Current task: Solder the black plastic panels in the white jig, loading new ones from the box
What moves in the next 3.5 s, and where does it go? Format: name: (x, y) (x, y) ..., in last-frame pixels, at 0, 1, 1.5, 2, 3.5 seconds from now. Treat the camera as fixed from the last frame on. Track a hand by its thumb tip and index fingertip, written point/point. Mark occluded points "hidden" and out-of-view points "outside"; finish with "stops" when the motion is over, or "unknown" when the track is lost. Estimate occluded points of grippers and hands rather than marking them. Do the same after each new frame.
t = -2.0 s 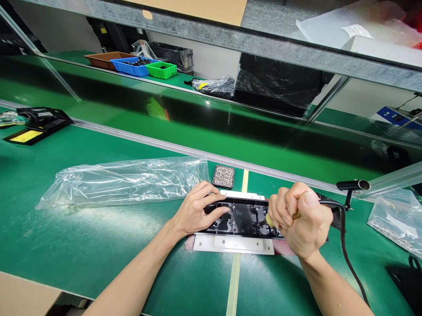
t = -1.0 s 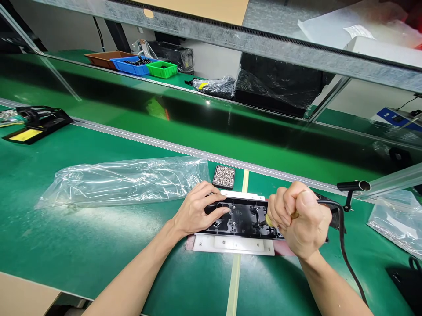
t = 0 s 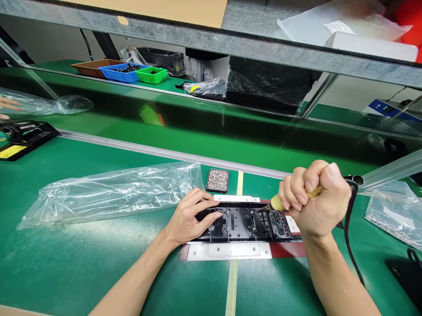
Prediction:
yellow-handled soldering iron: (295, 197) (274, 198) (273, 196) (273, 196) (273, 193)
right hand: (325, 162)/(314, 191) (287, 165)/(283, 193) (286, 163)/(281, 191) (284, 164)/(280, 192) (284, 165)/(277, 192)

